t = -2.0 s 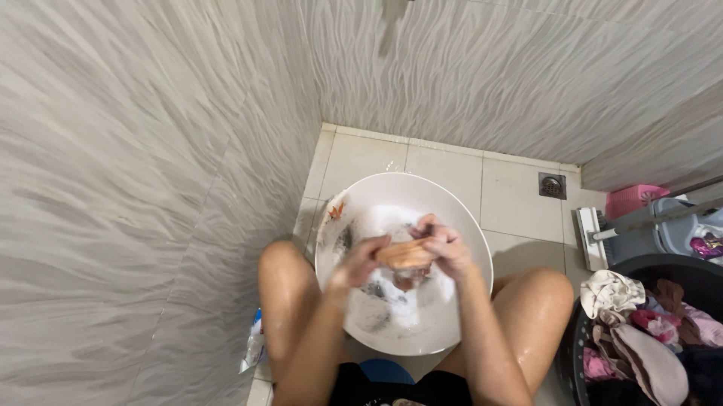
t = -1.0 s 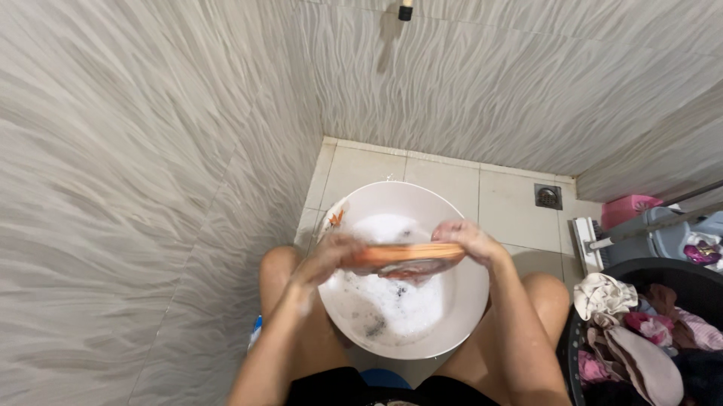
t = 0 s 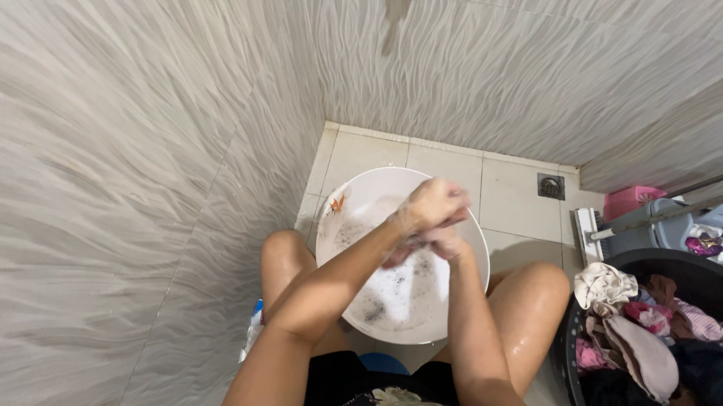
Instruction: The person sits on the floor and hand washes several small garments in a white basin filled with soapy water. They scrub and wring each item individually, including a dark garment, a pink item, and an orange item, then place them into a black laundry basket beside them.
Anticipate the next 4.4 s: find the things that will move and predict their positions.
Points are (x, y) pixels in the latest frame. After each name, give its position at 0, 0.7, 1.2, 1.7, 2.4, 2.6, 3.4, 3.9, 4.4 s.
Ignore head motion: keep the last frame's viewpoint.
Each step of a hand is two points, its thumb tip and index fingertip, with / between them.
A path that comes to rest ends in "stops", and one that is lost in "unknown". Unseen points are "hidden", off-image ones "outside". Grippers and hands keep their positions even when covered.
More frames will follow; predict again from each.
orange garment: (420, 235) (404, 213) (387, 229) (404, 251) (428, 241) (412, 244) (393, 207) (409, 258) (401, 264)
left hand: (460, 197)/(458, 205) (399, 215)/(400, 203) (396, 207)/(399, 214) (411, 230)/(410, 239) (416, 222)/(417, 230) (415, 219)/(417, 231) (376, 201)/(371, 198) (395, 291)/(383, 297) (383, 251)/(378, 261)
right hand: (421, 227)/(411, 210) (394, 204)/(394, 212) (382, 215)/(387, 218) (394, 207)/(394, 215) (414, 207)/(414, 211) (412, 205)/(411, 211) (406, 202)/(414, 203) (381, 294)/(383, 285) (422, 256)/(418, 251)

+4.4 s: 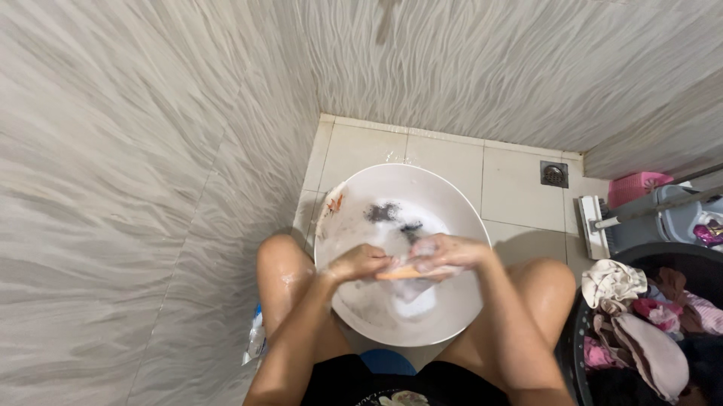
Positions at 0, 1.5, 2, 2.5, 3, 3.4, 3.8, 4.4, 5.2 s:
orange garment: (406, 272) (401, 225) (406, 244) (402, 248) (372, 230) (396, 222) (402, 247) (408, 251) (419, 248)
left hand: (386, 258)/(382, 269) (381, 217)/(394, 210) (430, 246)/(433, 249) (373, 226)/(378, 222) (339, 214)/(349, 212) (390, 216)/(396, 219) (401, 226)/(400, 235) (387, 215)/(394, 216) (407, 223)/(415, 231)
right hand: (428, 264)/(423, 258) (421, 236)/(419, 187) (398, 220)/(400, 226) (442, 233)/(442, 232) (390, 250)/(382, 218) (378, 217)/(382, 207) (411, 224)/(410, 210) (434, 237)/(436, 237) (439, 192)/(444, 199)

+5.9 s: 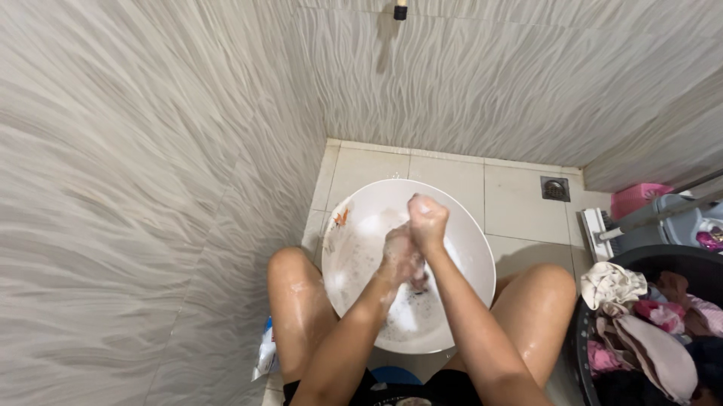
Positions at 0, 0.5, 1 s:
orange garment: (416, 257) (412, 254) (394, 227)
left hand: (408, 228)/(418, 224) (392, 230)/(409, 240) (377, 241)/(368, 232)
right hand: (403, 218)/(403, 226) (448, 183)/(447, 190) (411, 236)/(418, 232)

